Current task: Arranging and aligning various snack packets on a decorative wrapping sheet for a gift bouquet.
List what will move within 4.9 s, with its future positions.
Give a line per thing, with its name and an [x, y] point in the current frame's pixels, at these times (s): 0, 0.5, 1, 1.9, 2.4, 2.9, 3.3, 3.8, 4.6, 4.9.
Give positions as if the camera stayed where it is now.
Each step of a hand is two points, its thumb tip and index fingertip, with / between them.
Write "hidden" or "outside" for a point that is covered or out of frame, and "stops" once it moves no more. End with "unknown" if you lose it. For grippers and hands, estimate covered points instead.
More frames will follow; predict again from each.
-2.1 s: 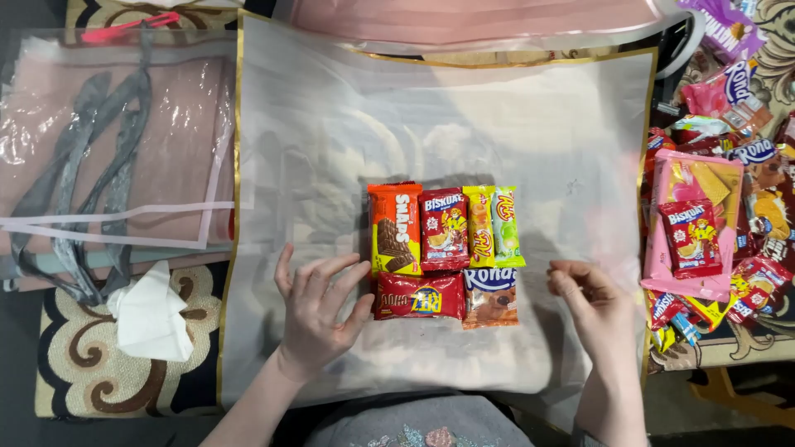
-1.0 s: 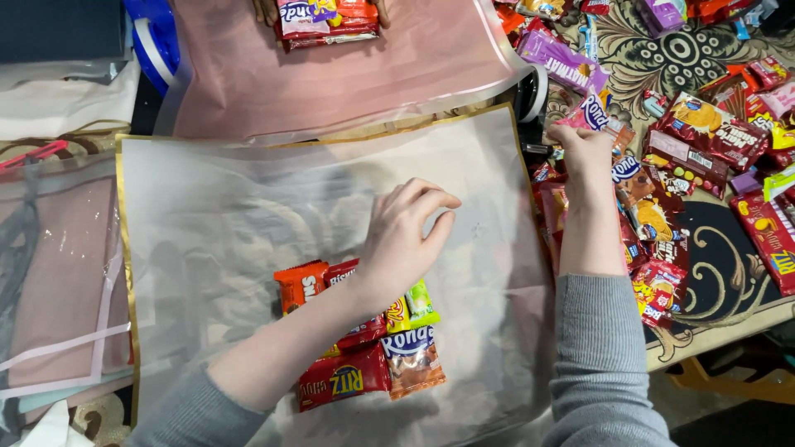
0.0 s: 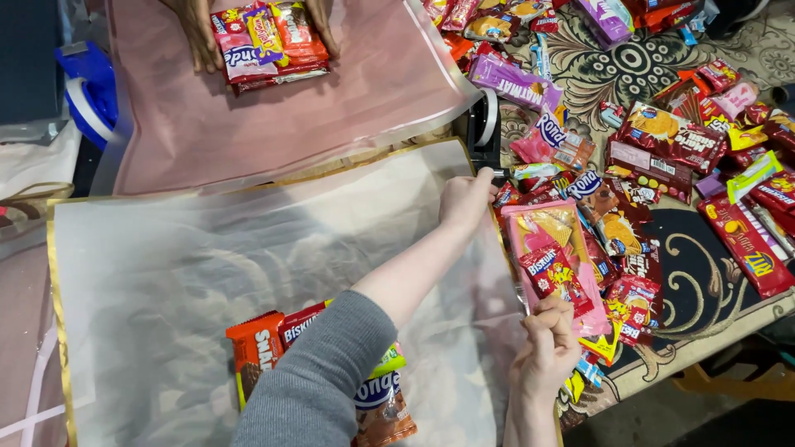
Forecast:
strip of clear tape: [511, 245] [501, 250] [500, 249] [497, 267] [439, 250] [406, 259] [374, 267] [252, 380] [267, 420] [277, 423]
left hand: [488, 173]/[499, 194] [494, 185]/[485, 205] [496, 182]/[494, 199] [496, 208]/[489, 221] [435, 160]/[443, 147] [397, 187]/[408, 178] [323, 221]/[321, 204] [146, 392]/[139, 369] [221, 445]/[226, 440] outside
right hand: [529, 319]/[530, 332] [513, 315]/[513, 328] [508, 314]/[510, 328] [511, 321]/[510, 329] [441, 329]/[444, 319] [411, 355]/[415, 340] [425, 351]/[431, 339] [366, 399]/[362, 381] outside/[302, 420] outside/[299, 424]

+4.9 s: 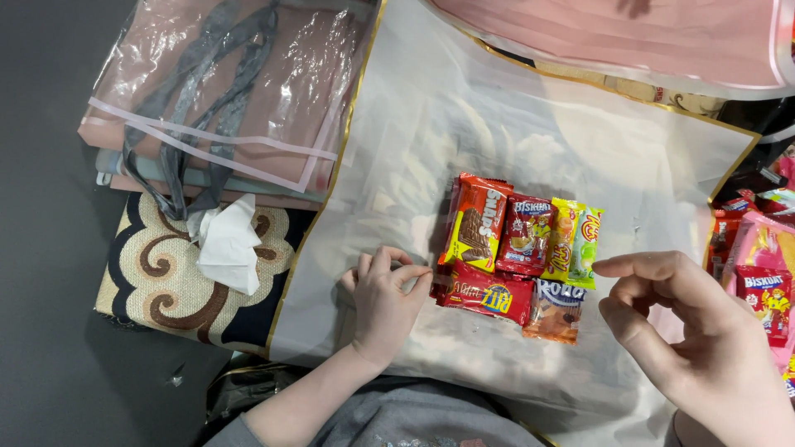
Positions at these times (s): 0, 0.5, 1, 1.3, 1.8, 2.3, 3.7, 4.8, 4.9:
left hand: [427, 273]/[429, 276] [430, 274]/[432, 279] [433, 275]/[428, 276] [432, 277]/[428, 277] [471, 294]/[475, 277] [490, 301]/[492, 278] [478, 301]/[495, 280] [506, 304]/[522, 299] [506, 305]/[521, 299]
right hand: [612, 305]/[603, 274] [618, 317]/[606, 287] [618, 319]/[602, 289] [618, 319]/[602, 290] [623, 322]/[609, 295] [601, 317]/[595, 302] [569, 319]/[580, 308] stops

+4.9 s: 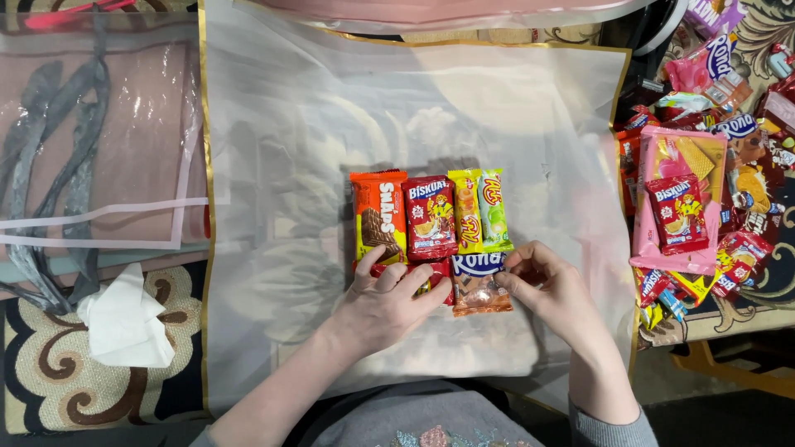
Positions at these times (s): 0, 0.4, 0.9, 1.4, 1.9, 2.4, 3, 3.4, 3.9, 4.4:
left hand: [430, 295]/[442, 286] [431, 298]/[440, 288] [484, 298]/[503, 249] [484, 301]/[489, 240] [469, 285]/[493, 256] [434, 287]/[443, 284] [439, 291]/[440, 285] [436, 293]/[442, 282] [435, 294]/[445, 284] [436, 294]/[449, 283]
right hand: [498, 283]/[506, 269] [499, 282]/[506, 268] [503, 283]/[504, 269] [501, 299]/[503, 284] [508, 282]/[506, 268] [511, 279]/[509, 275] [496, 289]/[493, 281] [510, 281]/[509, 274] [508, 284]/[510, 269] [502, 278]/[508, 266]

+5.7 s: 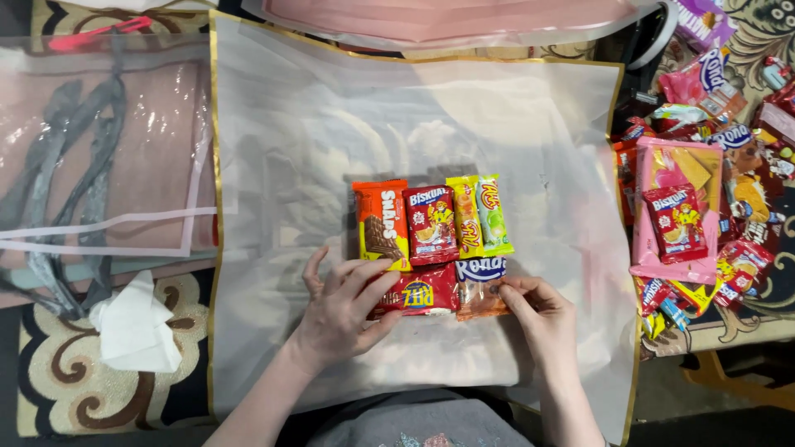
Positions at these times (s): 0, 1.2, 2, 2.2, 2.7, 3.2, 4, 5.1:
strip of clear tape: hidden hidden hidden hidden hidden hidden [643, 132] [604, 187]
left hand: [403, 310]/[394, 278] [433, 253]/[437, 206] [450, 243]/[459, 191] [480, 232]/[487, 183] [482, 232]/[500, 184] [545, 139]/[549, 132] [613, 103]/[614, 113] [617, 119]/[613, 125]
right hand: [503, 290]/[505, 286] [525, 232]/[528, 210] [515, 273]/[523, 252] [491, 313]/[498, 275] [488, 318]/[492, 275] [665, 131]/[669, 117] [674, 152]/[666, 171] [593, 255]/[591, 262]

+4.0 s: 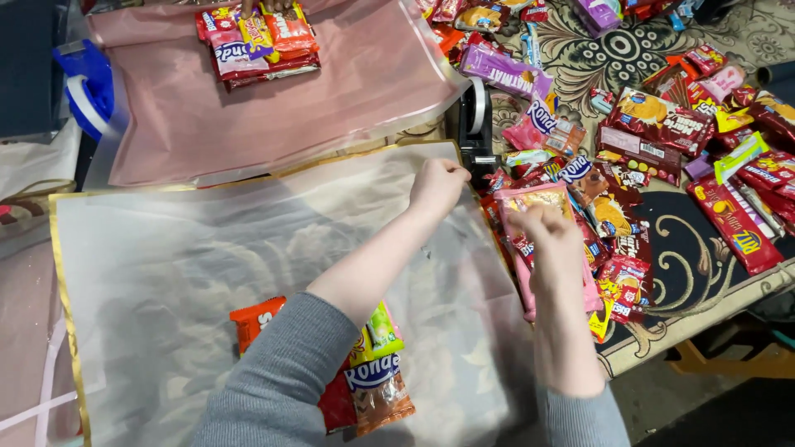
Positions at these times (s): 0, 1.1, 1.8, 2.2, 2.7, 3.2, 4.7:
strip of clear tape: [488, 195] [481, 246] [369, 290] [324, 284] [318, 288] [321, 306] [332, 388]
left hand: [462, 172]/[469, 178] [478, 180]/[477, 185] [320, 246]/[320, 244] [310, 288]/[307, 283] [317, 288]/[316, 287] [319, 287]/[312, 284] [307, 358]/[290, 314]
right hand: [507, 215]/[511, 230] [485, 317]/[486, 325] [421, 339]/[423, 349] [329, 273]/[336, 289] [301, 283]/[309, 300] [308, 323]/[316, 340] outside

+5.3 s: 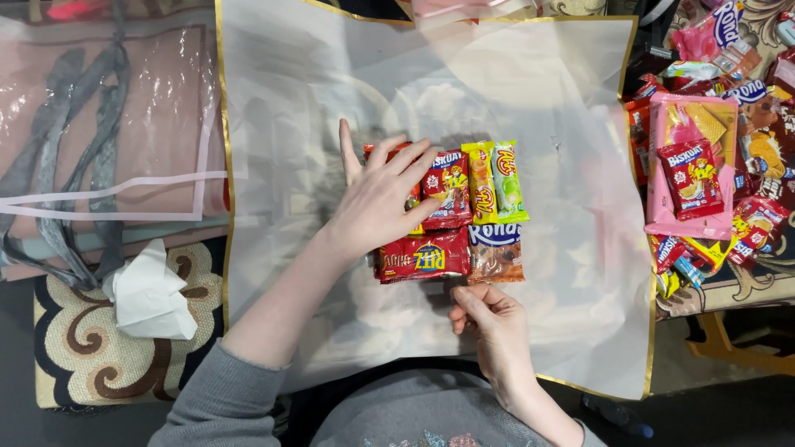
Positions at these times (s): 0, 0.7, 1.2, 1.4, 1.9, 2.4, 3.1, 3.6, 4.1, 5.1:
left hand: [443, 199]/[435, 151] [453, 220]/[442, 201] [455, 217]/[441, 202] [455, 216]/[440, 206] [455, 218]/[441, 204] [450, 217]/[446, 200] [469, 242]/[463, 215] [472, 264]/[471, 217] [491, 267]/[488, 230] [497, 270]/[497, 227]
right hand: [459, 292]/[456, 302] [458, 292]/[454, 294] [457, 292]/[454, 294] [457, 289]/[453, 290] [450, 280]/[449, 295] [450, 278]/[479, 303] [500, 286]/[515, 251] [499, 272]/[505, 240] [531, 209]/[534, 190] [516, 204]/[516, 139]

